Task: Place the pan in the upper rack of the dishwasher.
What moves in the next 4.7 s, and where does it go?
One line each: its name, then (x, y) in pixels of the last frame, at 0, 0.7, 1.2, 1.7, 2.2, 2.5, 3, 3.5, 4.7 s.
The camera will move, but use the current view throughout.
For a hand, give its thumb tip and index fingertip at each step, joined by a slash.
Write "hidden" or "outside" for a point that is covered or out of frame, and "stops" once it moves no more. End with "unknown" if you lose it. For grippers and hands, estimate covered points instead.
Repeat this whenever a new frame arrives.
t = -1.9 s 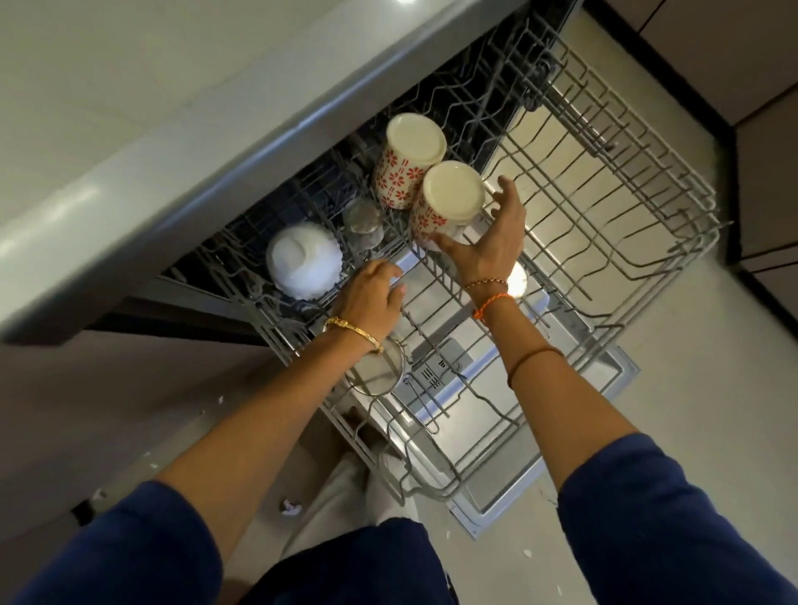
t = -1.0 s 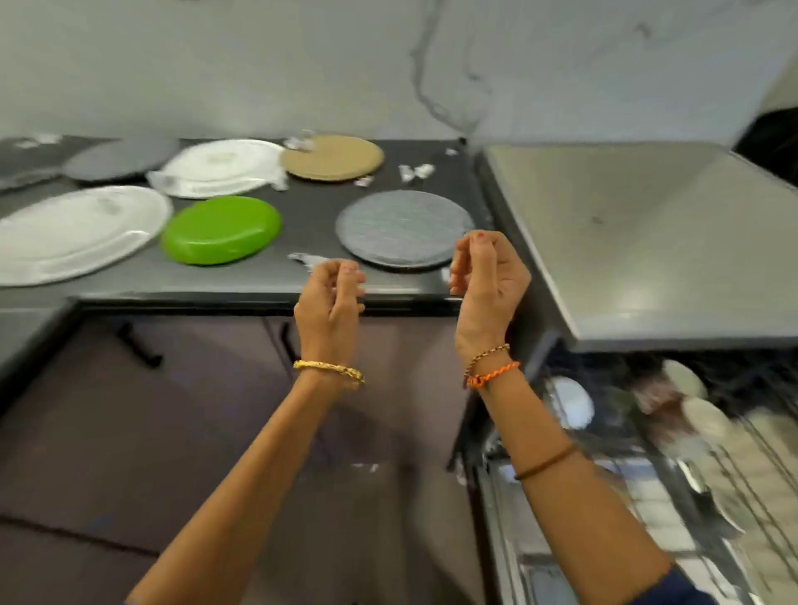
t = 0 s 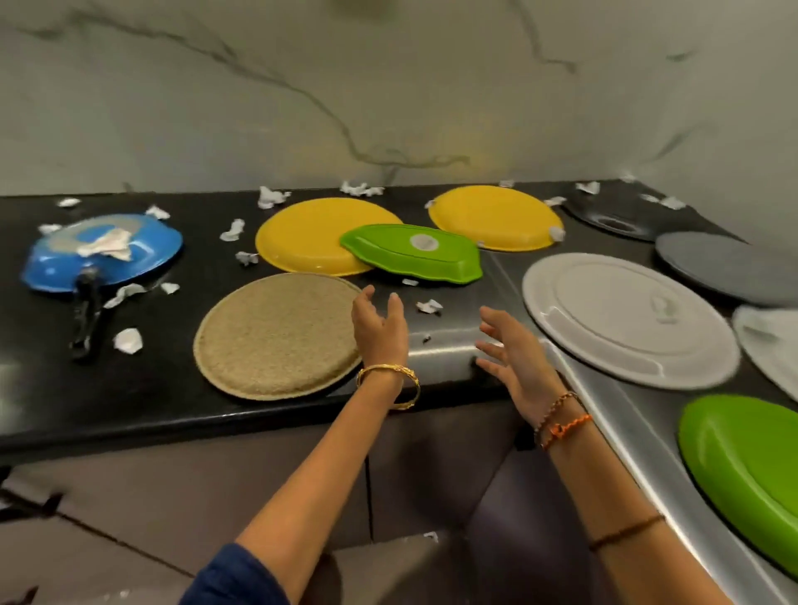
blue frying pan with black handle: (102, 253) (102, 253) (136, 240) (129, 235) (96, 145) (128, 117) (463, 160) hidden hidden
left hand: (391, 293)/(371, 284) (154, 257)/(104, 251) (128, 268)/(129, 265) (88, 271)/(100, 281) (79, 215)/(73, 199) (86, 148)/(82, 128) (374, 171)/(379, 161) unknown
right hand: (481, 311)/(477, 310) (267, 250)/(264, 253) (181, 268)/(207, 257) (149, 301)/(168, 281) (154, 244)/(152, 212) (187, 211)/(191, 187) (467, 276)/(483, 262) unknown

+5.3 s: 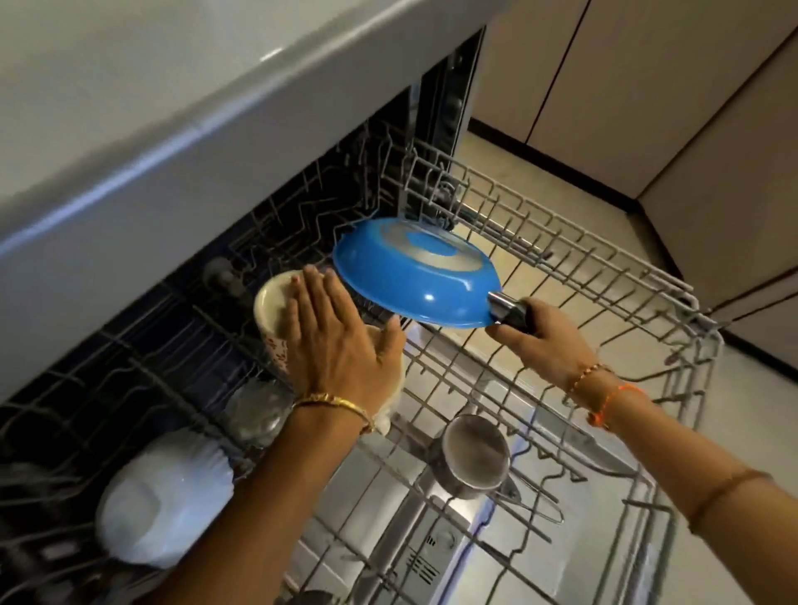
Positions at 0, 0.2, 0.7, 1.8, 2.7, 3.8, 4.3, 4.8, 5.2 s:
blue frying pan with black handle: (418, 272) (404, 269) (227, 151) stops
upper wire dishwasher rack: (387, 418) (387, 418) (387, 418) (413, 467) (408, 444) (291, 340) (227, 300) (191, 266) (162, 237)
left hand: (399, 317)/(321, 257) (396, 319)/(317, 266) (404, 317)/(337, 269) (596, 528)/(505, 486) (569, 600)/(516, 557) (452, 430)/(378, 434) (364, 375)/(300, 385) (308, 334)/(253, 352) (286, 304)/(229, 317)
right hand: (485, 323)/(500, 323) (479, 314)/(497, 300) (499, 361)/(536, 292) (645, 573)/(606, 512) (640, 552)/(587, 495) (455, 393)/(447, 389) (373, 360)/(366, 334) (341, 301)/(322, 295) (321, 286)/(301, 259)

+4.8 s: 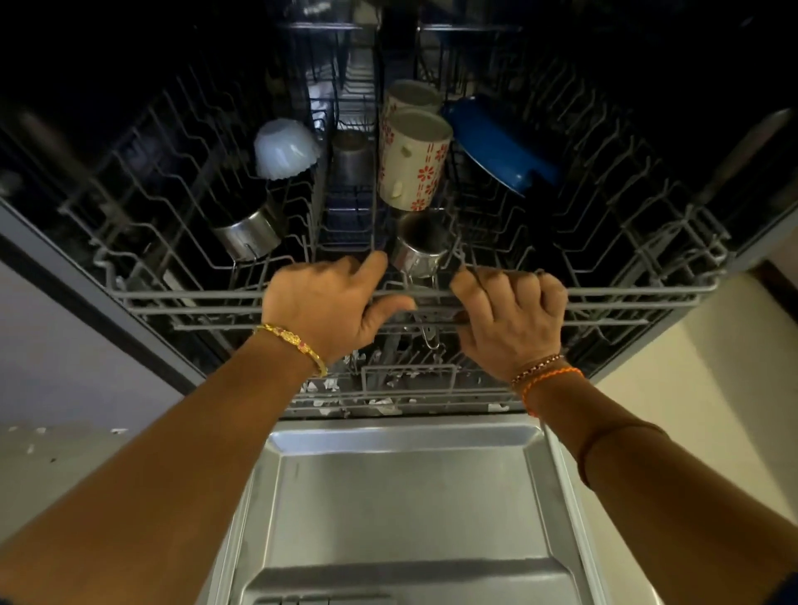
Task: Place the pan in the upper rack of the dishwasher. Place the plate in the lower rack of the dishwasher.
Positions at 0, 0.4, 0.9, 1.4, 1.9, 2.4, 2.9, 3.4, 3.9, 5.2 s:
upper wire dishwasher rack: (401, 206) (404, 178) (405, 204) (405, 204) (405, 204) (405, 204) (405, 204) (405, 204) (405, 204) hidden
lower wire dishwasher rack: (405, 380) (405, 380) (405, 380) (402, 358) (403, 390) (412, 511) (410, 502) (433, 479) stops
left hand: (416, 271)/(371, 266) (425, 239)/(381, 229) (368, 358)/(374, 318) (387, 406)/(385, 343) (376, 550)/(385, 476) outside outside unknown
right hand: (475, 292)/(462, 265) (471, 269)/(474, 227) (457, 398)/(458, 319) (426, 408)/(415, 335) (432, 563)/(425, 468) outside outside unknown

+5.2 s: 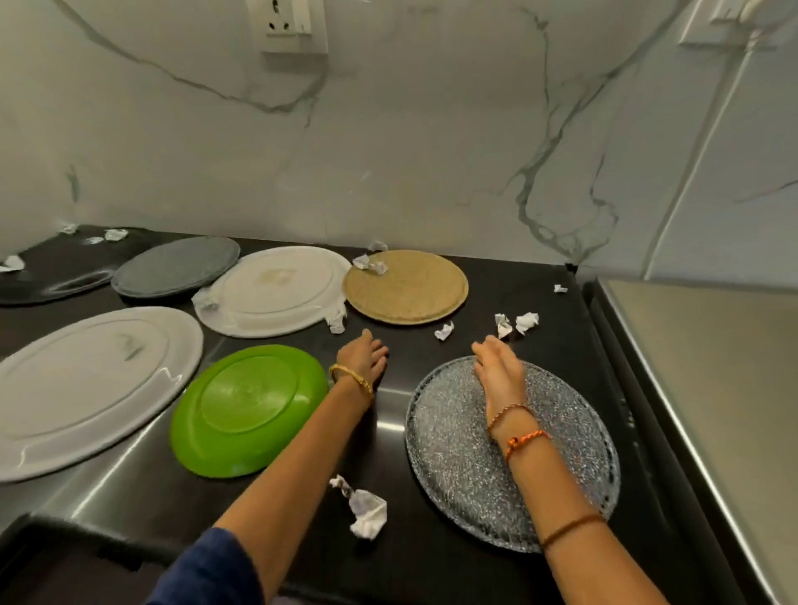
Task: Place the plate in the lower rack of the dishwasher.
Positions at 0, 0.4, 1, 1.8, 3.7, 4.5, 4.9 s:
tan speckled plate: (405, 287) (404, 279) (353, 224) (394, 281) hidden outside outside
gray speckled plate: (511, 452) (511, 452) (511, 452) (499, 439) hidden outside outside
left hand: (368, 331)/(372, 339) (387, 295)/(388, 293) (339, 230)/(339, 239) (361, 288)/(361, 286) unknown
right hand: (471, 343)/(481, 337) (477, 346)/(479, 336) (477, 352)/(473, 345) (515, 458)/(620, 438) unknown

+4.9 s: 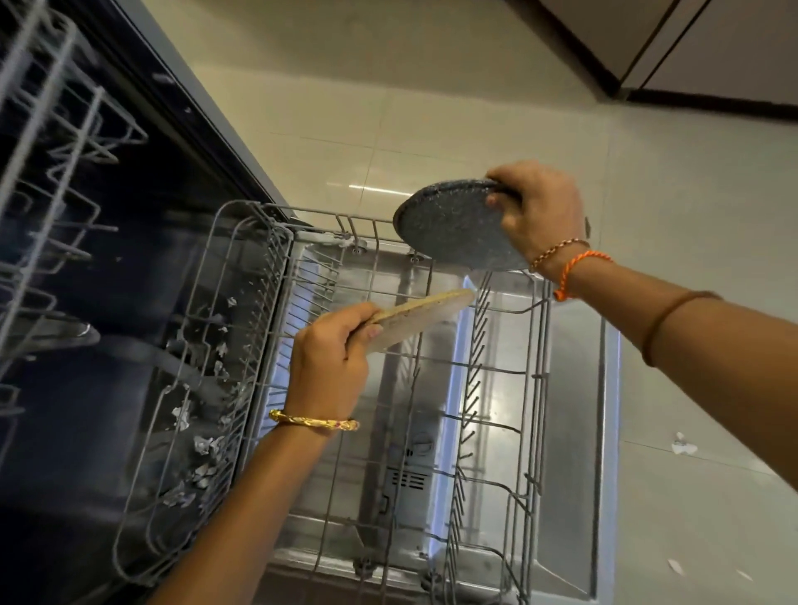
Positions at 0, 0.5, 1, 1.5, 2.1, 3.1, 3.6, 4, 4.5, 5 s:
tan speckled plate: (414, 318) (451, 301) (468, 265) (487, 220) (467, 239) (468, 259) stops
gray speckled plate: (464, 226) (453, 217) (439, 196) stops
left hand: (372, 321)/(377, 301) (405, 305)/(411, 283) (420, 252)/(425, 237) (430, 174)/(438, 160) (431, 253)/(418, 187) unknown
right hand: (494, 187)/(487, 169) (479, 197)/(468, 175) (532, 211)/(505, 215) (553, 203)/(550, 203) (523, 259)/(528, 216) unknown

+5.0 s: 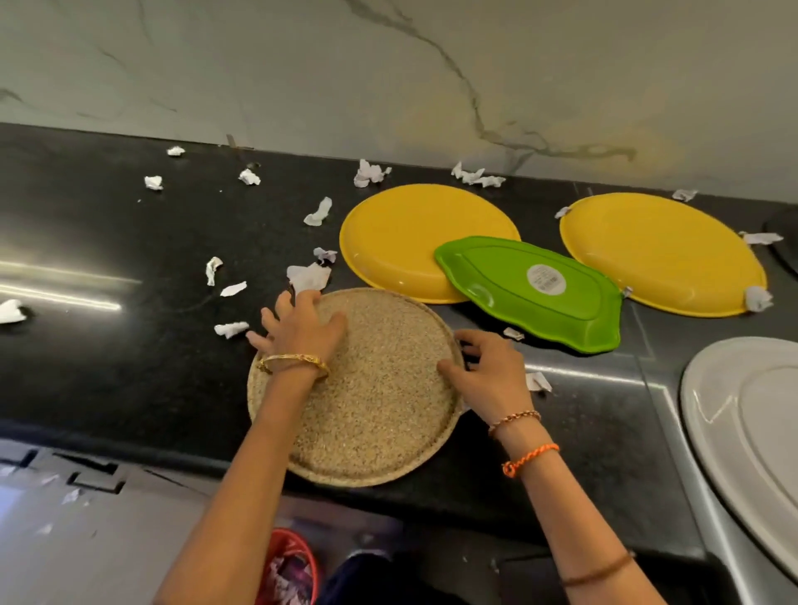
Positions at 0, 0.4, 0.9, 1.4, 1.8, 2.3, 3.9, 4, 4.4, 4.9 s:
tan speckled plate: (358, 387) (354, 383) (378, 342) (651, 274) (753, 273) outside hidden hidden hidden hidden
left hand: (340, 311)/(316, 292) (325, 339)/(272, 303) (316, 267)/(319, 270) (532, 220)/(553, 229) (633, 236)/(639, 244) (739, 244)/(760, 255) unknown
right hand: (439, 357)/(445, 334) (429, 345)/(454, 331) (468, 306)/(462, 333) (797, 321)/(739, 339) outside outside unknown

